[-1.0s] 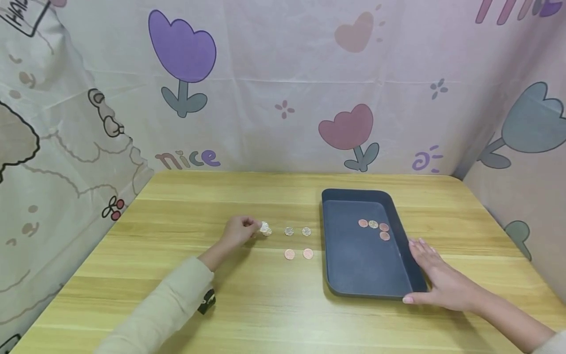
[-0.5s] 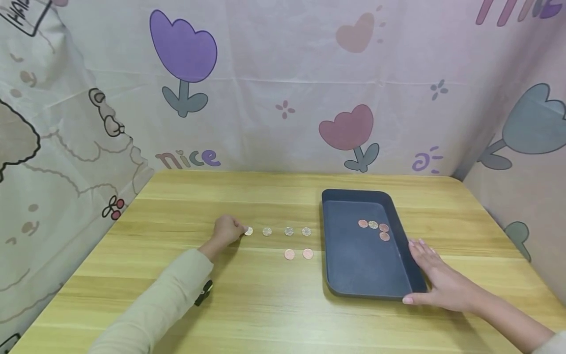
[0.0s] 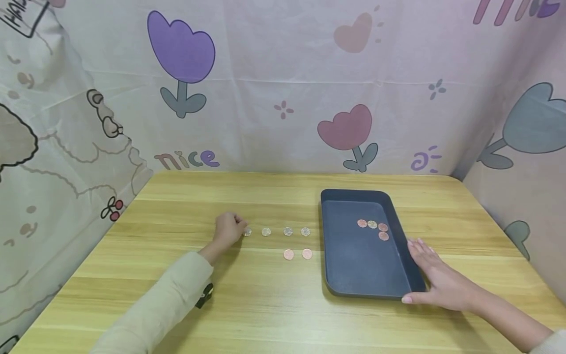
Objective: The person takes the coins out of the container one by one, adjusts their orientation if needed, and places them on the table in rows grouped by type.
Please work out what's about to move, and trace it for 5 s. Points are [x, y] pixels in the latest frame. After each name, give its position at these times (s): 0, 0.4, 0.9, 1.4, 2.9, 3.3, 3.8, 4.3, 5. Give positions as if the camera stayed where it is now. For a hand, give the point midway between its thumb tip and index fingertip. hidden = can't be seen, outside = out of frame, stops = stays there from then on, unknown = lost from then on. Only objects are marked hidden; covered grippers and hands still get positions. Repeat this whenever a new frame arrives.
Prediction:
copper coin: [362, 223] [362, 223] [362, 223] [362, 223] [364, 230] [363, 237] [364, 233] [339, 232] [292, 239]
left hand: [240, 228] [275, 217] [319, 213] [346, 211] [360, 230] [358, 236] [356, 232] [330, 232] [281, 241]

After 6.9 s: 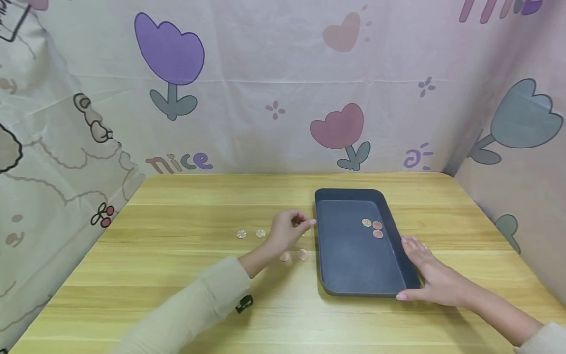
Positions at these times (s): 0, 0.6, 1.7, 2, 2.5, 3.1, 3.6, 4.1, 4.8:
copper coin: [378, 234] [378, 234] [378, 234] [380, 235] [377, 236] [384, 229] [370, 229] [336, 228] [286, 237]
left hand: [307, 225] [359, 207] [377, 228] [376, 233] [372, 232] [377, 229] [362, 229] [328, 230] [275, 240]

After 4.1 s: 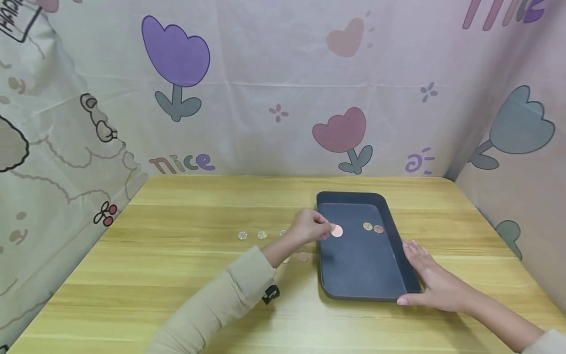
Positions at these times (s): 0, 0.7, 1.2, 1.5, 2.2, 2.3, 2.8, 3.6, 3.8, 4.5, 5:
copper coin: [337, 231] [287, 239] [254, 245] [242, 254] stops
left hand: [329, 232] [276, 242] [241, 250] [231, 257] [227, 263] [227, 260] [250, 232] [308, 214] [322, 210] [367, 193] [374, 198]

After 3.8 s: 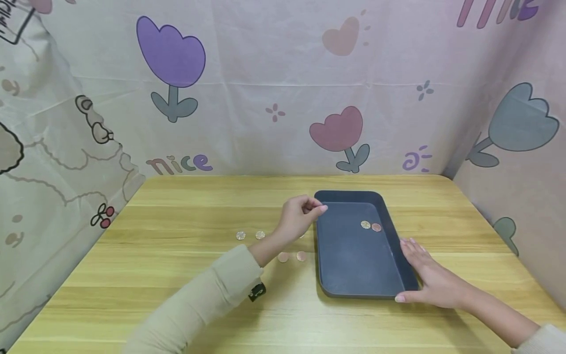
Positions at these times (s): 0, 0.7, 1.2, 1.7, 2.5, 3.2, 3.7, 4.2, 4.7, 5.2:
pale gold coin: [365, 225] [365, 225] [365, 225] [365, 225] [366, 228] [359, 210] [343, 211] [320, 218] [296, 224] [264, 223]
left hand: [319, 210] [364, 191] [371, 197] [367, 218] [359, 227] [352, 211] [335, 212] [311, 220] [287, 224] [253, 225]

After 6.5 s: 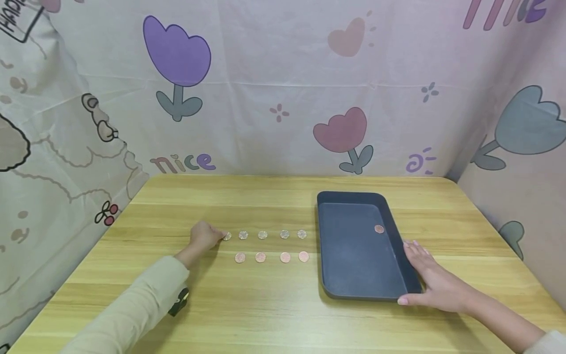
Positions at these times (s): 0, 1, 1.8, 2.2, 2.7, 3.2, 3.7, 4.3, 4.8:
copper coin: [378, 229] [378, 229] [378, 229] [378, 229] [378, 229] [378, 229] [380, 231] [383, 224] [368, 219]
left hand: [215, 239] [276, 210] [348, 208] [378, 198] [383, 210] [376, 230] [375, 233] [379, 224] [360, 221]

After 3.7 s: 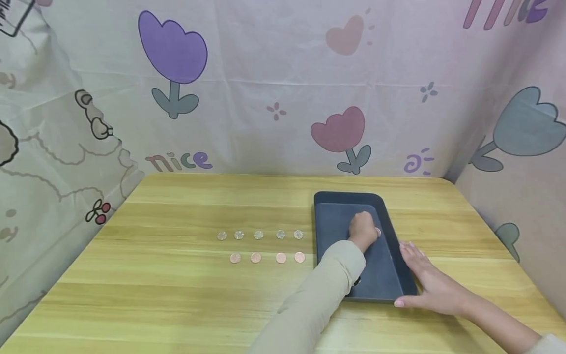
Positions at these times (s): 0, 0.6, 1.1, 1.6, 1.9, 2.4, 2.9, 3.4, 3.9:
copper coin: [377, 232] [380, 225] [365, 220] [331, 219] [304, 225] [266, 234] [228, 246] [217, 256] hidden
left hand: [372, 234] [376, 225] [357, 221] [323, 220] [295, 227] [255, 237] [215, 253] [206, 261] unknown

